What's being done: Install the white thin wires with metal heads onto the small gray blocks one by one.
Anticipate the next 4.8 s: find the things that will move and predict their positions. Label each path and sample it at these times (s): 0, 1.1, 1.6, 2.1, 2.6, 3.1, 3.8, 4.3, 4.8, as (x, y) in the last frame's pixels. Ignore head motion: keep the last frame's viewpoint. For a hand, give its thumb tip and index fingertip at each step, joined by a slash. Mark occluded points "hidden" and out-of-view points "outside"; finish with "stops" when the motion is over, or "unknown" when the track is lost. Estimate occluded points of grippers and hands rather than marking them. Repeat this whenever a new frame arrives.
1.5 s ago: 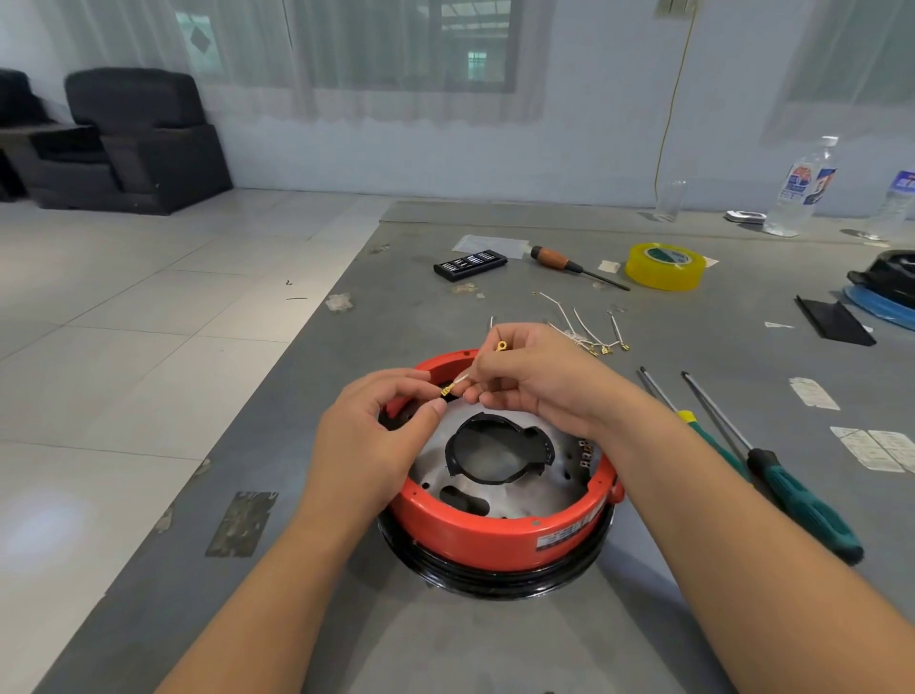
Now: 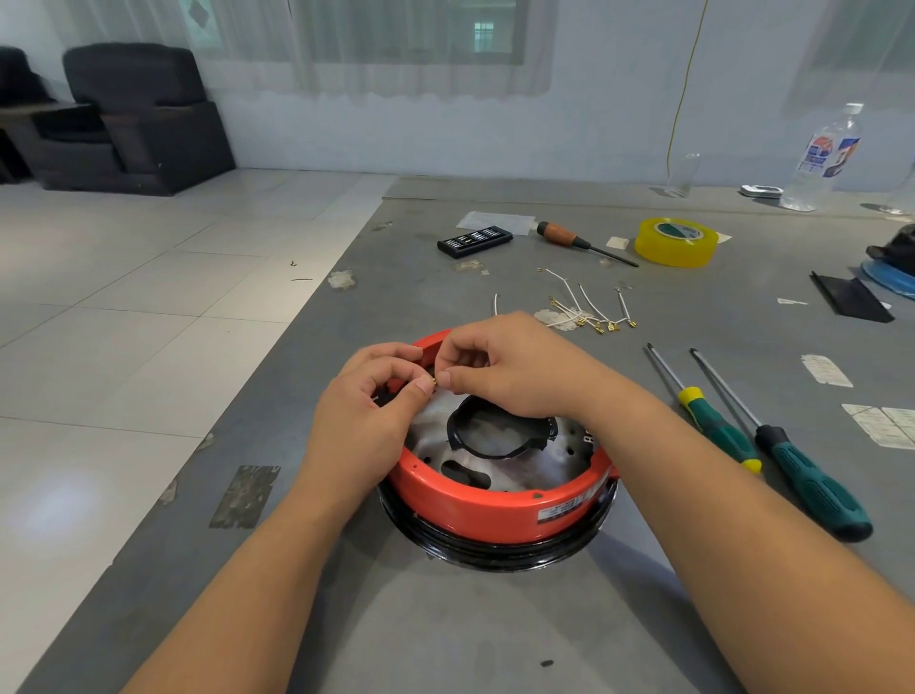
white wire with metal heads: (446, 375) (436, 386) (423, 393) (426, 406) (410, 404) (408, 406) (427, 400) (436, 392) (434, 392)
left hand: (426, 380)/(434, 388) (385, 367)/(413, 351) (384, 395)/(415, 351) (388, 396)/(417, 351) (386, 398)/(418, 352) (386, 394)/(418, 348) (386, 396)/(416, 349) (382, 386)/(404, 334) (382, 385)/(404, 338)
right hand: (439, 378)/(442, 382) (442, 381)/(445, 385) (431, 386)/(431, 390) (438, 397)/(438, 400) (428, 401)/(430, 401) (428, 401)/(427, 401) (424, 401)/(422, 402) (421, 395)/(420, 398) (419, 392)/(421, 396)

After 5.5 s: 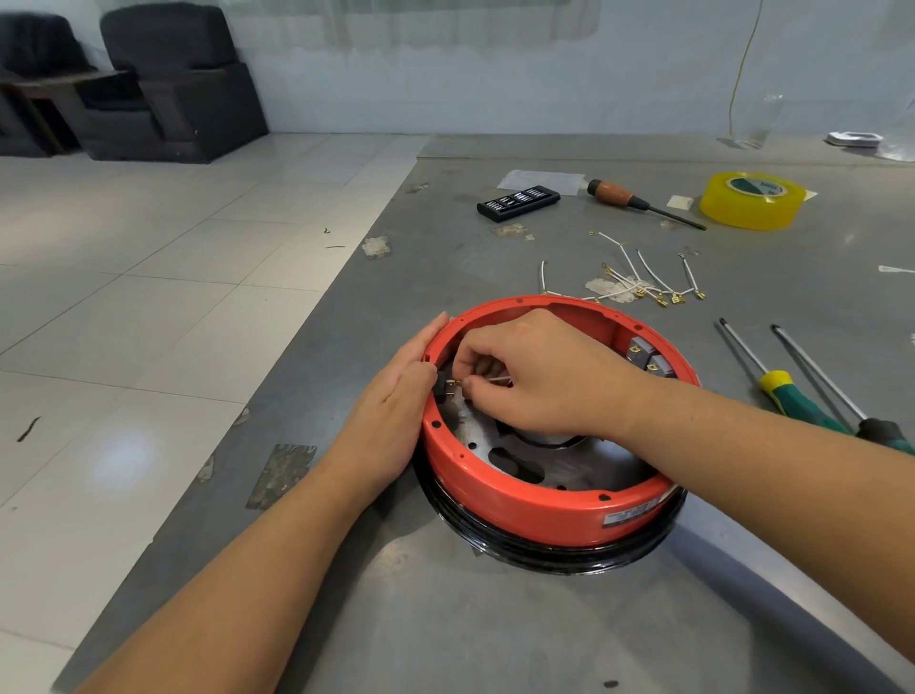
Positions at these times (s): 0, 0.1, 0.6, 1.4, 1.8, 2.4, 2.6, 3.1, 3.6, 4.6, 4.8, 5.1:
round red and black housing: (552, 434) (552, 433) (556, 435) (530, 441) stops
long bent white wire: (622, 248) (622, 248) (622, 248) (622, 248) (622, 248) (651, 241) (656, 239) (599, 243) (517, 251) (528, 256) stops
L-shaped white wire: (543, 280) (543, 280) (543, 280) (543, 280) (543, 280) (548, 275) (549, 273) (540, 279) (444, 298) stops
left hand: (423, 367)/(447, 309) (422, 369)/(447, 308) (432, 367)/(456, 315) (413, 380)/(447, 329) stops
right hand: (471, 378)/(461, 379) (482, 385)/(462, 377) (560, 308)/(530, 286) (666, 294)/(638, 274) (610, 299)/(596, 287) (597, 307)/(596, 303) (598, 304)/(595, 295) (605, 274)/(590, 267) (532, 293)/(509, 287) (690, 312)/(686, 271) (678, 312)/(660, 292) (662, 304)/(650, 290)

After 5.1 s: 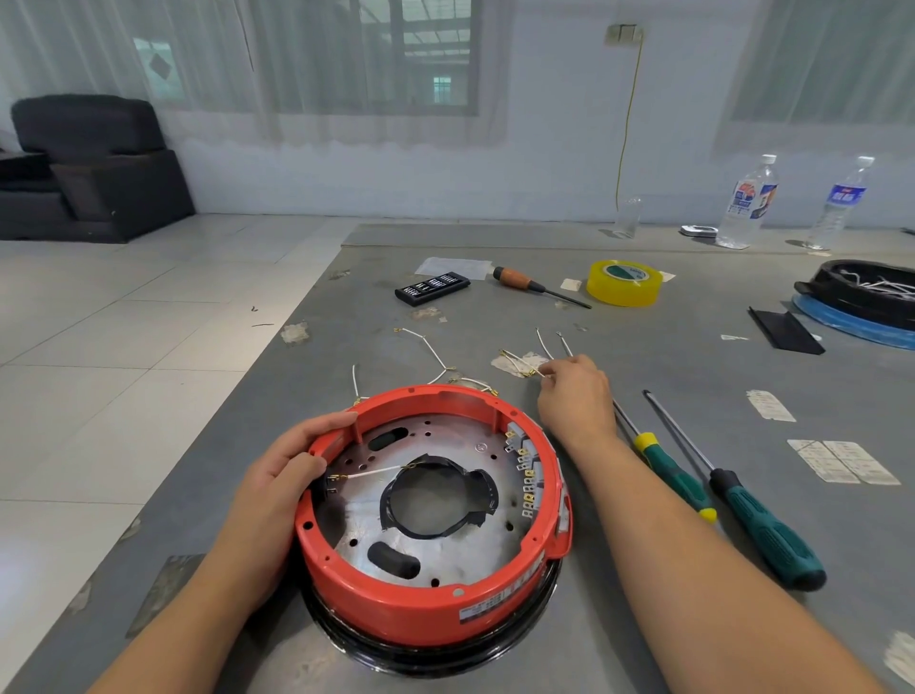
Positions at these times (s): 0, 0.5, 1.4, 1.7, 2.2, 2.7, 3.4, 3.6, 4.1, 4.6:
round red and black housing: (432, 521) (431, 521) (454, 534) stops
short white wire with metal heads: hidden (516, 379) (397, 430) (388, 439) (378, 438) (383, 441) (366, 423) (367, 425) (372, 434) (368, 445)
left hand: (320, 466)/(353, 419) (320, 471)/(358, 422) (359, 440)/(364, 401) (372, 457)/(377, 452) (361, 448)/(376, 436) (376, 451)/(383, 445) (354, 431)/(361, 429) (356, 431)/(366, 431) (353, 435)/(364, 429) (352, 441)/(362, 440)
right hand: (554, 378)/(545, 365) (530, 379)/(530, 377) (412, 417)/(411, 406) (399, 423)/(393, 416) (401, 429)/(390, 424) (394, 425)/(396, 436) (376, 428)/(373, 414) (374, 421)/(378, 415) (377, 442)/(374, 434) (371, 448)/(375, 442)

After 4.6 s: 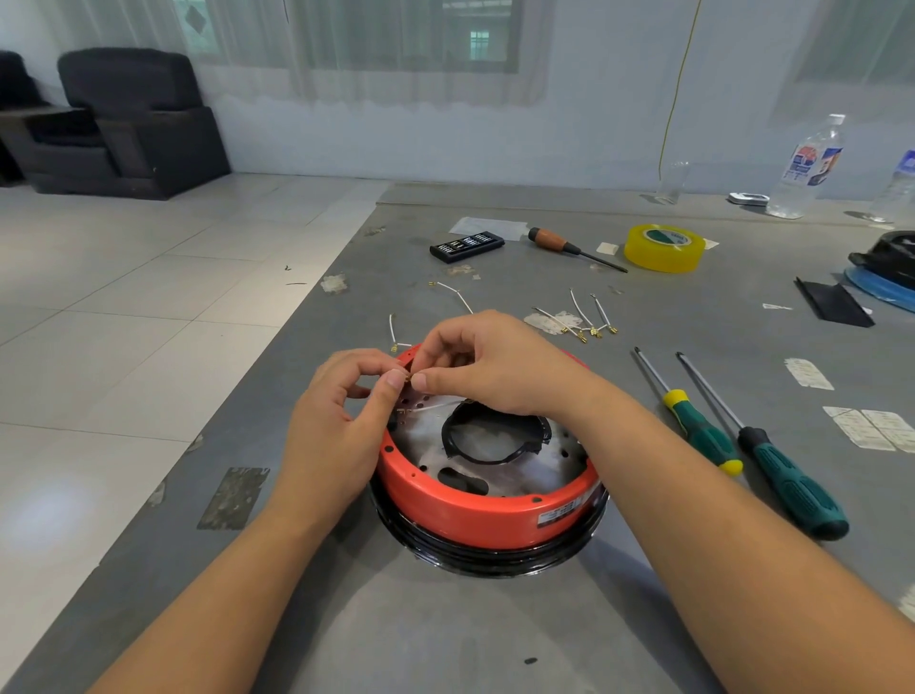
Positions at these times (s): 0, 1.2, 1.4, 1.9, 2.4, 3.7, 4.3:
short white wire with metal heads: (410, 378) (411, 411) (411, 409) (410, 409) (408, 411) (420, 383) (415, 408)
left hand: (396, 373)/(405, 372) (376, 375)/(399, 352) stops
right hand: (413, 381)/(417, 376) (417, 406)/(415, 408) (417, 407)/(415, 407) (417, 407)/(417, 410) (413, 408)/(414, 409) (427, 385)/(420, 385) (425, 401)/(423, 408)

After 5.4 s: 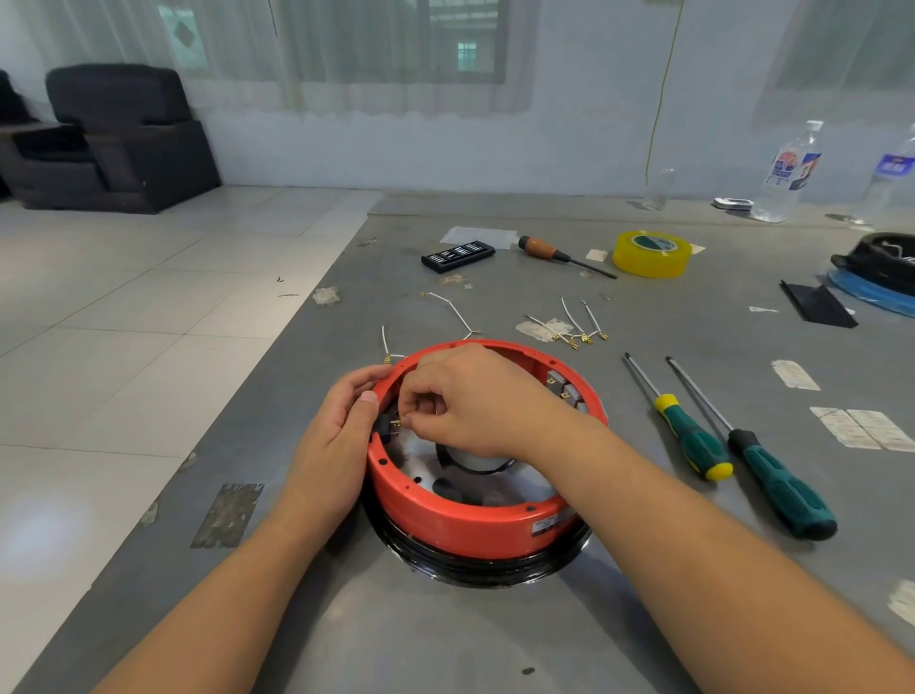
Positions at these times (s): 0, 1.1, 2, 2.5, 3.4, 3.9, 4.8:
straight white wire with metal heads: (550, 331) (550, 331) (555, 280) (407, 338) (443, 348) (426, 372) (418, 399)
left hand: (369, 392)/(392, 366) (368, 393)/(394, 369) (370, 392)/(397, 368) (379, 391)/(402, 376) (416, 413)/(422, 415) (392, 406)/(396, 411) (399, 404)/(403, 405)
right hand: (412, 414)/(410, 420) (532, 362)/(534, 363) (582, 311)/(577, 312) (446, 368)/(432, 366) (408, 398)/(427, 386) (429, 382)/(411, 338) (423, 396)/(421, 395)

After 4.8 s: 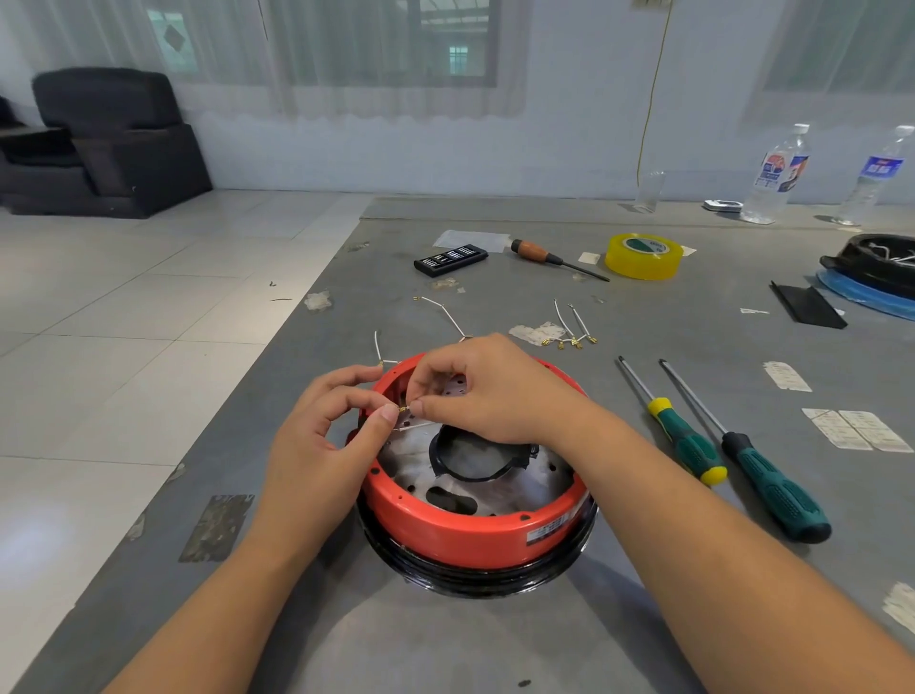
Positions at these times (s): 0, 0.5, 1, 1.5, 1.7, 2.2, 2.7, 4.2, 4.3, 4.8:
straight white wire with metal heads: (409, 408) (403, 416) (401, 412) (402, 419) (396, 430) (398, 428) (394, 431) (392, 431) (391, 431) (413, 430)
left hand: (391, 412)/(395, 413) (387, 415)/(394, 421) (388, 412)/(395, 421) (364, 397)/(384, 388) (361, 399)/(383, 369) stops
right hand: (415, 404)/(413, 402) (407, 411)/(409, 412) (408, 409)/(406, 411) (410, 414)/(409, 420) (405, 423)/(402, 429) (407, 421)/(406, 426) (405, 424)/(403, 427) (398, 424)/(405, 430) (396, 426)/(401, 429) (407, 439)/(408, 424)

